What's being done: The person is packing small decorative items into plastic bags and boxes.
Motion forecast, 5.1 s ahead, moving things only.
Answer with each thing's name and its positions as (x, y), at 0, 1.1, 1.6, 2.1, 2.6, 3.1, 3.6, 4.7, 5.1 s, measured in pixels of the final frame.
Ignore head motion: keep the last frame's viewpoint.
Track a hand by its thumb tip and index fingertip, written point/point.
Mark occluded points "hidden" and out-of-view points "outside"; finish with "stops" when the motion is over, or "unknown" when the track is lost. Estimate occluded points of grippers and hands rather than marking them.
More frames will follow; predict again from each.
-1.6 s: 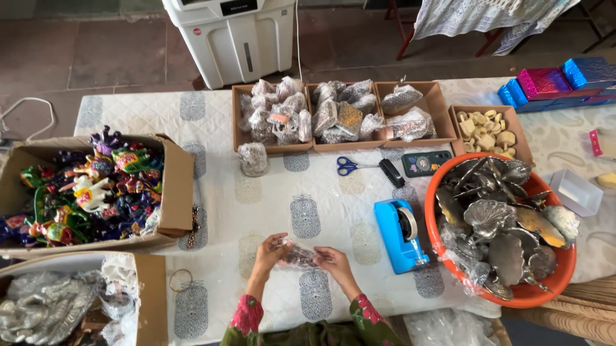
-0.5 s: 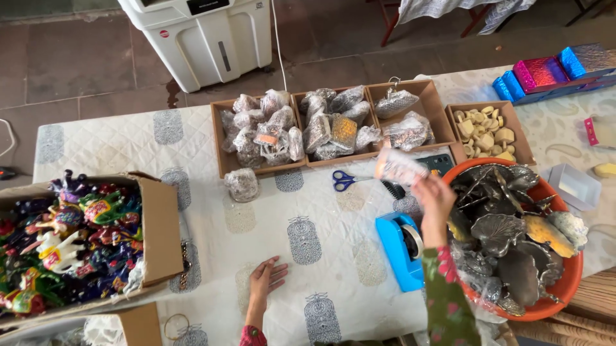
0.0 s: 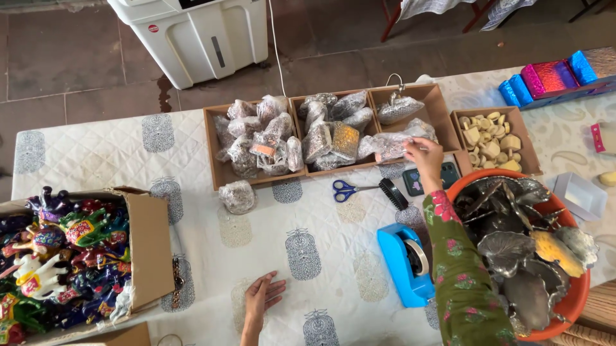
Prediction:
bubble-wrapped copper-toned ornament: (393, 146) (361, 149) stops
white cleaning cloth: outside outside outside (94, 333) (137, 303) (187, 277) (242, 273) (254, 272) (258, 263)
left hand: (268, 276)/(276, 274) (260, 334)/(260, 324) outside (99, 334)/(84, 331) (153, 330)/(131, 324) (164, 335)/(161, 312) outside outside outside
right hand: (406, 142)/(410, 137) (280, 286)/(276, 278) (291, 257)/(291, 248) (291, 253)/(293, 243) (181, 283)/(172, 275) (204, 272)/(192, 267) (254, 269)/(246, 262) (257, 273)/(255, 264) (266, 259)/(258, 255)

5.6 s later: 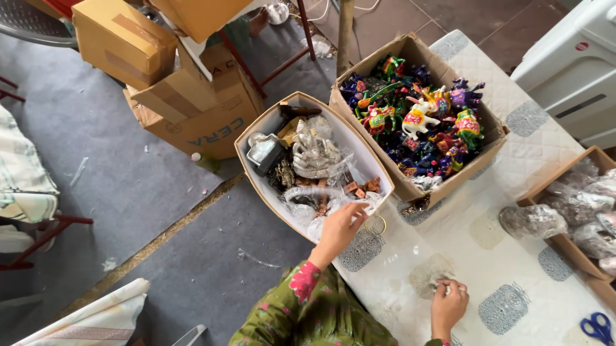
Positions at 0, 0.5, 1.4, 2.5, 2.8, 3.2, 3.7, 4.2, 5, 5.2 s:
white cleaning cloth: (441, 282) (438, 287) outside outside outside outside outside outside outside outside
small brass figurine with square base: (284, 174) (284, 175) (431, 210) (477, 344) (461, 338) (463, 332) stops
clear plastic wrap strip: (314, 193) (314, 174) stops
left hand: (361, 216)/(365, 204) (283, 170)/(274, 165) (410, 215)/(420, 209) outside (440, 310)/(441, 313) (333, 206)/(329, 208) (298, 178)/(301, 175) (297, 177)/(303, 167) (387, 227)/(385, 189) (304, 172)/(350, 151)
right hand: (442, 285)/(439, 283) (440, 287)/(437, 284) outside/(465, 344) outside outside outside (461, 339)/outside outside outside outside

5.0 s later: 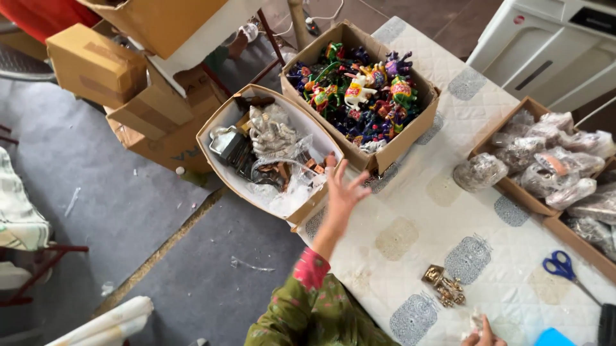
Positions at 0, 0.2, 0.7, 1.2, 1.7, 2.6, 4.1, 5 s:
white cleaning cloth: (475, 326) outside outside (455, 317) (460, 319) (445, 314) outside (440, 310)
left hand: (353, 188)/(350, 157) (275, 150)/(313, 126) (412, 296)/(437, 270) (416, 294)/(434, 272) (415, 294)/(434, 271) (420, 290)/(426, 270) (425, 289)/(428, 271) (426, 291)/(434, 272)
right hand: (478, 332)/(481, 319) (473, 343)/(473, 336) outside/(463, 345) (449, 325)/(451, 310) (458, 327)/(463, 315) (432, 314)/(439, 307) outside (432, 315)/(438, 310)

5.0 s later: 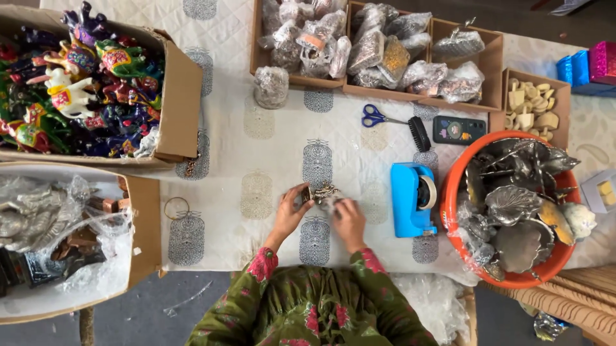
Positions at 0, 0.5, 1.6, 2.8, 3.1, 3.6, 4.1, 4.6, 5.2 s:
white cleaning cloth: (333, 203) (358, 213) (348, 194) (340, 179) (339, 178) (338, 179) (338, 180) (340, 178) (348, 176)
small brass figurine with square base: (321, 195) (331, 191) (326, 176) (327, 183) (328, 182) (326, 184) (325, 181) (329, 180) (330, 179)
left hand: (313, 202)/(307, 182) (322, 205)/(313, 180) (320, 193)/(311, 169) (321, 190)/(316, 167) (288, 217)/(287, 200) unknown
right hand: (331, 212)/(332, 205) (358, 222)/(366, 216) (351, 204)/(355, 193) (351, 186)/(353, 169) (346, 190)/(341, 172) (344, 190)/(343, 174) (343, 188)/(342, 173) (352, 191)/(346, 178) (350, 184)/(345, 170)

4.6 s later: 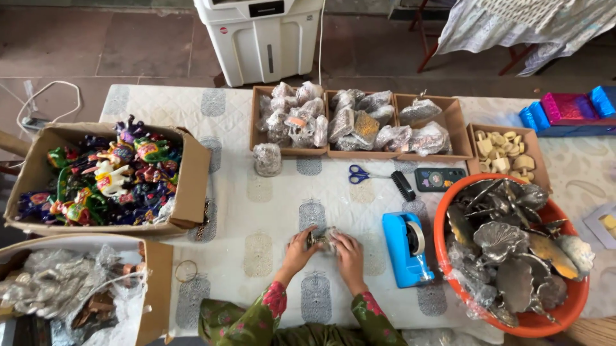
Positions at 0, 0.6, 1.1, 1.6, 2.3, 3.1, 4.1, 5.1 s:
white cleaning cloth: (329, 237) (338, 236) (317, 234) (309, 240) (324, 250) (323, 239) (337, 258) (339, 258)
small brass figurine with square base: (321, 240) (321, 240) (312, 240) (319, 240) (316, 241) (314, 244) (320, 243) (304, 239)
left hand: (321, 248)/(313, 228) (310, 251)/(305, 231) (311, 251)/(305, 232) (309, 252)/(304, 232) (310, 251)/(305, 232) (314, 252)/(308, 232) (312, 252)/(304, 232) (304, 257)/(289, 239)
right hand: (342, 250)/(335, 237) (342, 243)/(334, 230) (330, 248)/(318, 231) (318, 252)/(314, 238) (330, 266)/(325, 252) (336, 250)/(328, 234) (336, 274)/(337, 261) (339, 264)/(339, 252)

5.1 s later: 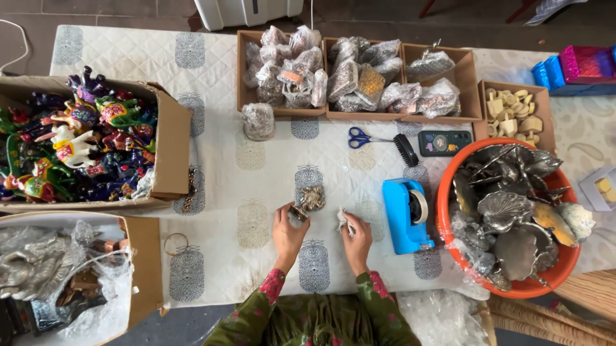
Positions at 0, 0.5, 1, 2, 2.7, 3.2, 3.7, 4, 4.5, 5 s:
white cleaning cloth: (344, 220) (330, 211) (323, 208) (334, 210) (340, 214) (342, 212) (344, 207) (324, 207) stops
small brass figurine with square base: (308, 202) (316, 212) (313, 215) (318, 211) (320, 209) (320, 213) (321, 211) (314, 213) stops
left hand: (308, 220)/(292, 202) (310, 225)/(304, 200) stops
right hand: (344, 226)/(344, 214) (341, 224)/(330, 212) (330, 213)/(322, 206) (337, 218)/(331, 207) (340, 219)/(338, 214) (344, 218)/(342, 212) (344, 213)/(344, 206) (330, 219)/(325, 210) (327, 215)/(322, 208) (328, 223)/(322, 215)

